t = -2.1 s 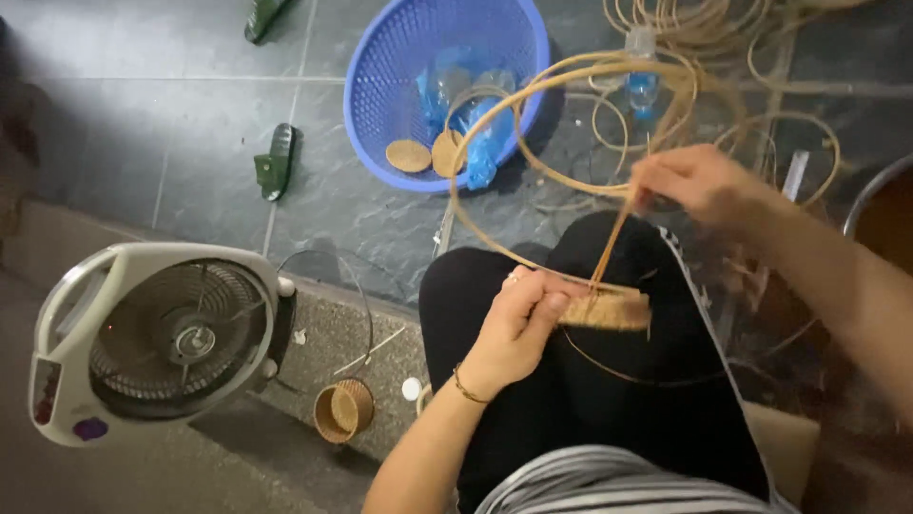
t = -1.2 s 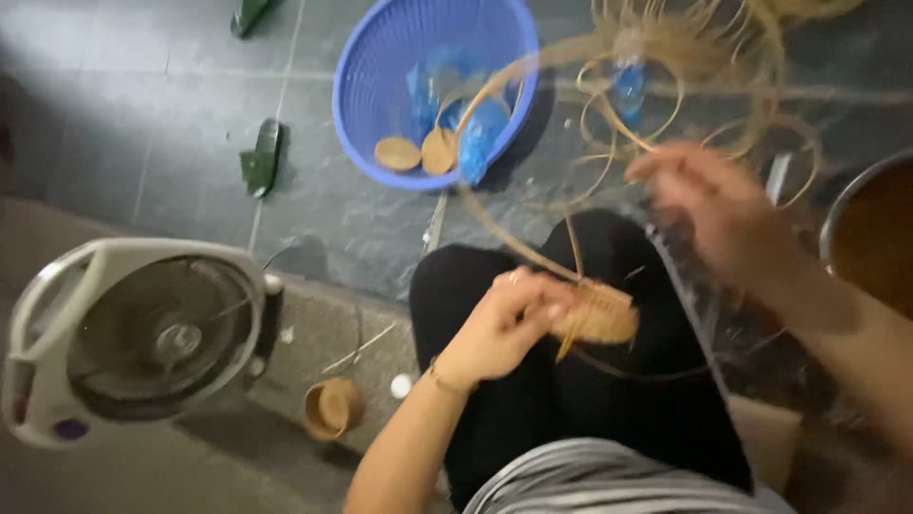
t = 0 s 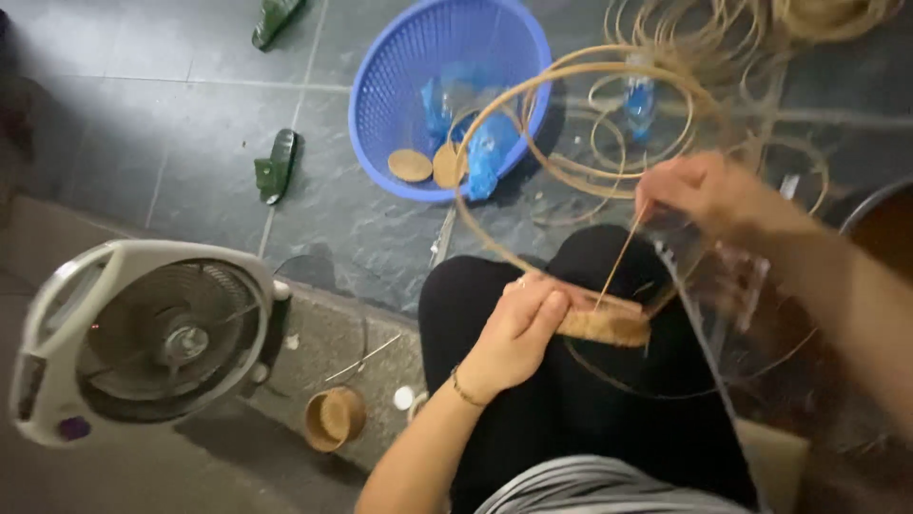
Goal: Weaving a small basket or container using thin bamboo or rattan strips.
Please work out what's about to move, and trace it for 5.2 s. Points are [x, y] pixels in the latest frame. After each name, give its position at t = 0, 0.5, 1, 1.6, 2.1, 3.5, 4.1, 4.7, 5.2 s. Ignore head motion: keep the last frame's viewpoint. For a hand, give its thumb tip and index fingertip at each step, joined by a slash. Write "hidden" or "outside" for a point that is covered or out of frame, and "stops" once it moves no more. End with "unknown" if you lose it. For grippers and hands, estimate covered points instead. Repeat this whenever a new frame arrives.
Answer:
thick coiled rattan cane: [509, 94] [519, 167] [505, 128] [513, 118] [507, 97] [550, 100] [514, 112] [527, 100] [518, 155]
thin rattan weaving strip: [619, 260] [595, 292] [599, 251] [578, 362] [607, 262] [621, 254] [610, 277] [621, 366] [656, 443]
left hand: [569, 302]/[590, 305] [565, 333]/[568, 330] [573, 305]/[576, 301] [572, 319]/[582, 314] [570, 308]/[570, 303] [573, 320]/[582, 316] [582, 304]/[592, 299] [581, 311]/[595, 308] [585, 345]/[586, 339]
right hand: [645, 193]/[641, 225] [600, 309]/[597, 308] [630, 260]/[617, 247] [606, 283]/[593, 291] [640, 203]/[627, 233] [655, 216]/[649, 217] [621, 352]/[608, 334] [615, 261]/[607, 274] [614, 326]/[601, 322]

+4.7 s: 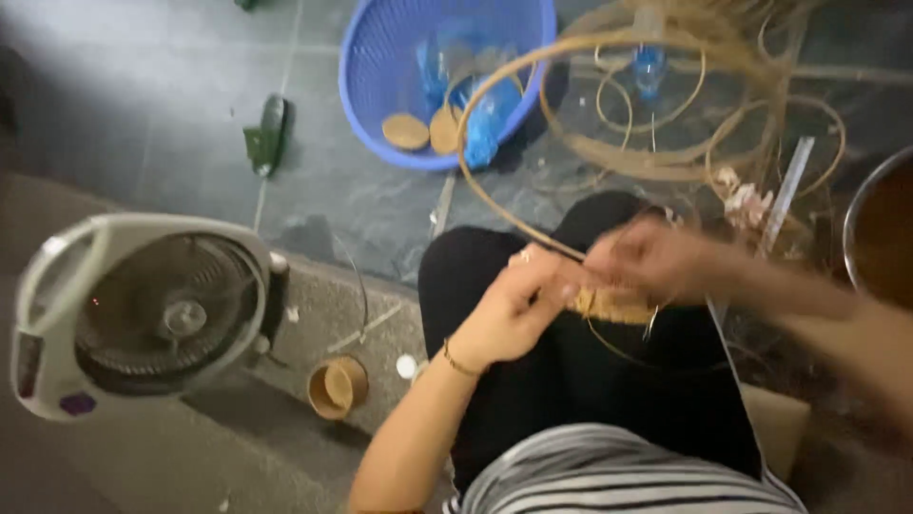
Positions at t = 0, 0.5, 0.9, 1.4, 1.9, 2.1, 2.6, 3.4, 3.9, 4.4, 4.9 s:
small woven rattan basket in progress: [606, 300] [578, 305] [584, 309] [581, 297] [592, 301] [592, 303] [578, 313] [579, 300] [596, 306] [574, 310] [587, 304]
thick coiled rattan cane: [514, 66] [505, 127] [531, 61] [514, 67] [535, 82] [536, 65] [529, 145] [521, 56] [519, 66] [519, 107] [547, 58]
thin rattan weaving strip: [613, 346] [647, 423] [609, 245] [621, 245] [640, 225] [590, 262] [587, 289] [600, 217] [625, 253] [609, 362] [619, 233]
black binder clip: [652, 317] [628, 332] [629, 327] [631, 320] [633, 313] [627, 331] [615, 341] [618, 332] [631, 319] [612, 332] [621, 326]
left hand: [572, 291]/[586, 288] [576, 326]/[577, 320] [572, 313]/[580, 306] [572, 294]/[580, 287] [569, 303]/[585, 295] [569, 308]/[571, 295] [566, 338]/[569, 328] [567, 293]/[577, 289] [572, 302]/[583, 299] [569, 318]/[574, 311] [571, 316]/[585, 309]
right hand: [608, 238]/[600, 252] [606, 306]/[593, 302] [658, 185]/[663, 188] [610, 336]/[604, 315] [596, 240]/[585, 253] [607, 238]/[601, 250] [603, 296]/[589, 292] [604, 321]/[602, 290] [602, 282]/[588, 278] [593, 306]/[574, 304] [669, 141]/[649, 170]

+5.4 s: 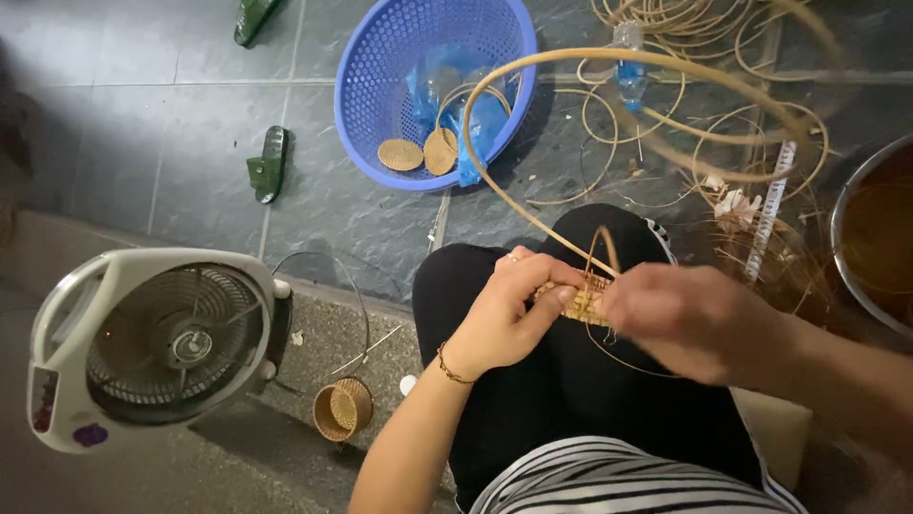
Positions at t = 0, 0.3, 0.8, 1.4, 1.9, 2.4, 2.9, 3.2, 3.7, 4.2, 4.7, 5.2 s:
small woven rattan basket in progress: [582, 300] [579, 295] [579, 298] [586, 310] [573, 309] [579, 295] [585, 308] [571, 302] [565, 302] [574, 309] [576, 318] [582, 320]
thick coiled rattan cane: [521, 61] [507, 71] [501, 75] [502, 115] [498, 168] [520, 117] [524, 105] [516, 82] [478, 109] [473, 109] [468, 127] [463, 142]
thin rattan weaving strip: [602, 231] [602, 244] [619, 214] [631, 255] [586, 387] [592, 236] [586, 231] [564, 230] [567, 252] [574, 247] [540, 250] [559, 252]
black binder clip: [611, 333] [610, 299] [610, 302] [612, 311] [603, 327] [603, 309] [603, 313] [595, 281] [585, 238] [589, 272] [587, 274] [589, 282]
left hand: [569, 295]/[579, 287] [564, 286]/[570, 282] [568, 293]/[575, 287] [568, 303]/[579, 297] [558, 315]/[563, 310] [564, 308]/[577, 302] [595, 366]/[584, 295] [616, 332]/[563, 306] [531, 284]/[533, 274] [525, 288]/[535, 284] [580, 357]/[561, 304] [579, 360]/[560, 311]
right hand: [624, 336]/[617, 320] [613, 360]/[614, 347] [622, 305]/[639, 292] [586, 274]/[573, 278] [584, 315]/[570, 312] [620, 195]/[610, 201] [585, 269]/[583, 292] [578, 313]/[574, 290] [611, 223]/[591, 218] [600, 288]/[585, 262] [598, 297]/[577, 268] [602, 304]/[582, 274]

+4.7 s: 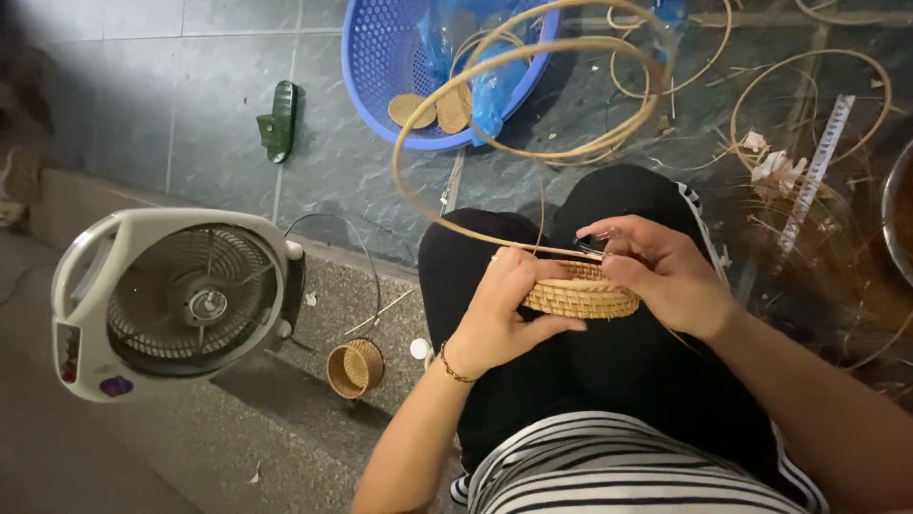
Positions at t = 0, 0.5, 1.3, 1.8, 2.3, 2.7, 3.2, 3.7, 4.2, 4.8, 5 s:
small woven rattan basket in progress: [579, 290] [585, 292] [576, 294] [565, 283] [591, 299] [602, 294] [611, 293] [617, 295] [592, 302] [609, 308] [611, 305]
thick coiled rattan cane: [464, 77] [458, 95] [465, 103] [478, 69] [479, 78] [513, 103] [528, 102] [534, 123] [522, 141] [534, 152] [541, 140]
thin rattan weaving strip: [542, 217] [563, 219] [559, 220] [545, 222] [565, 215] [564, 216] [647, 259] [621, 218] [622, 234] [640, 280] [611, 327]
black binder clip: [593, 243] [596, 251] [594, 265] [610, 282] [646, 293] [642, 281] [645, 281] [649, 280] hidden hidden hidden
left hand: [581, 331]/[562, 276] [580, 334]/[561, 283] [565, 328]/[566, 278] [556, 312]/[549, 269] [593, 326]/[601, 275] [600, 332]/[583, 278] [595, 285]/[591, 280] [591, 275]/[600, 281] [598, 291]/[611, 280] [601, 301]/[599, 293] [597, 303]/[598, 293]
right hand: [604, 267]/[583, 236] [609, 275]/[589, 242] [608, 270]/[588, 254] [605, 259]/[590, 279] [625, 330]/[596, 270] [659, 274]/[612, 247] [706, 278]/[694, 262] [796, 241]/[768, 229] [633, 315]/[631, 302] [630, 313]/[613, 300] [630, 309]/[619, 304]

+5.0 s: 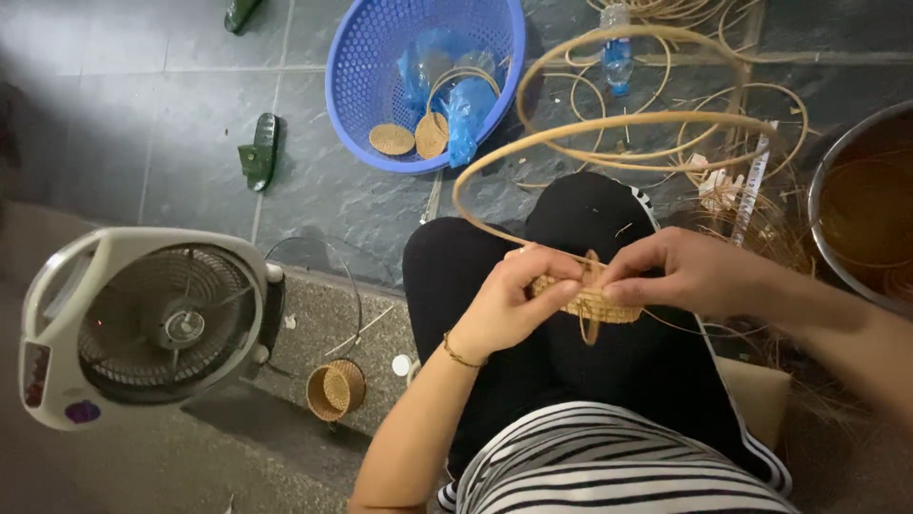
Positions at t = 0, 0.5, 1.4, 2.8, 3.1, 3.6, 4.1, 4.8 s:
small woven rattan basket in progress: [589, 294] [596, 295] [592, 293] [588, 287] [592, 296] [589, 292] [561, 288] [582, 299]
thick coiled rattan cane: [521, 143] [531, 183] [503, 120] [524, 182] [517, 155] [496, 126] [490, 148] [506, 170]
thin rattan weaving strip: [591, 317] [558, 346] [612, 148] [560, 358] [590, 255] [603, 165] [578, 264] [577, 266]
left hand: [576, 290]/[577, 281] [560, 304]/[571, 295] [578, 279]/[582, 277] [554, 301]/[568, 302] [561, 292]/[579, 292] [571, 282]/[580, 274] [564, 280]/[572, 274] [555, 294]/[565, 294]
right hand: [607, 297]/[597, 297] [598, 282]/[588, 283] [618, 253]/[618, 242] [597, 282]/[582, 278] [606, 240]/[613, 244] [613, 245]/[609, 232] [585, 312]/[582, 298] [602, 245]/[592, 244]

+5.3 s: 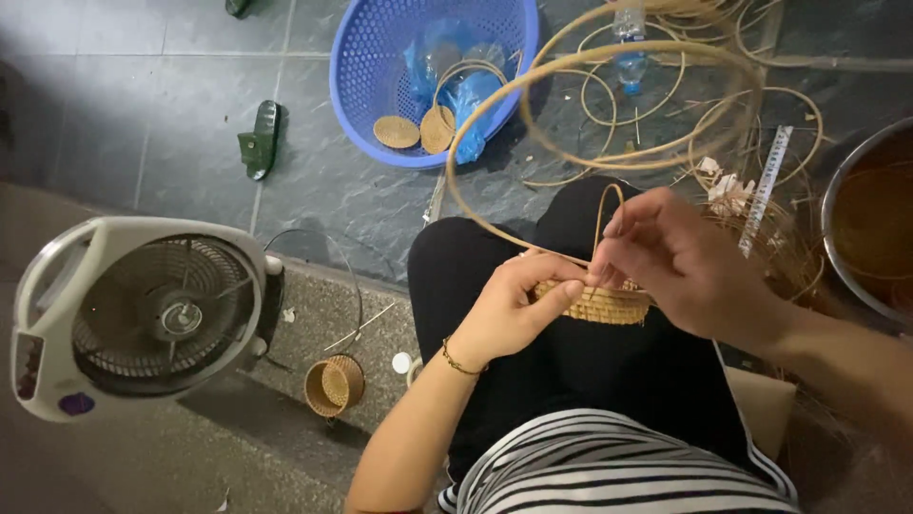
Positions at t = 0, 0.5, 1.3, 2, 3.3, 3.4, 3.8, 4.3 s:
small woven rattan basket in progress: [596, 300] [591, 301] [603, 296] [613, 316] [576, 302] [577, 305] [607, 324] [606, 300]
thick coiled rattan cane: [506, 89] [502, 96] [513, 155] [524, 215] [517, 147] [513, 146] [518, 196] [519, 120]
thin rattan weaving strip: [611, 188] [572, 261] [580, 288] [621, 287] hidden hidden [585, 342] [610, 260]
left hand: [580, 290]/[587, 281] [566, 283]/[574, 279] [578, 292]/[580, 290] [580, 305]/[596, 299] [594, 296]/[599, 293] [594, 296]/[601, 291] [585, 312]/[599, 308] [576, 286]/[592, 284]
right hand: [618, 250]/[613, 237] [605, 285]/[601, 274] [616, 301]/[602, 297] [633, 279]/[617, 274] [615, 352]/[610, 331] [617, 348]/[617, 333] [609, 305]/[608, 302] [629, 252]/[621, 252]

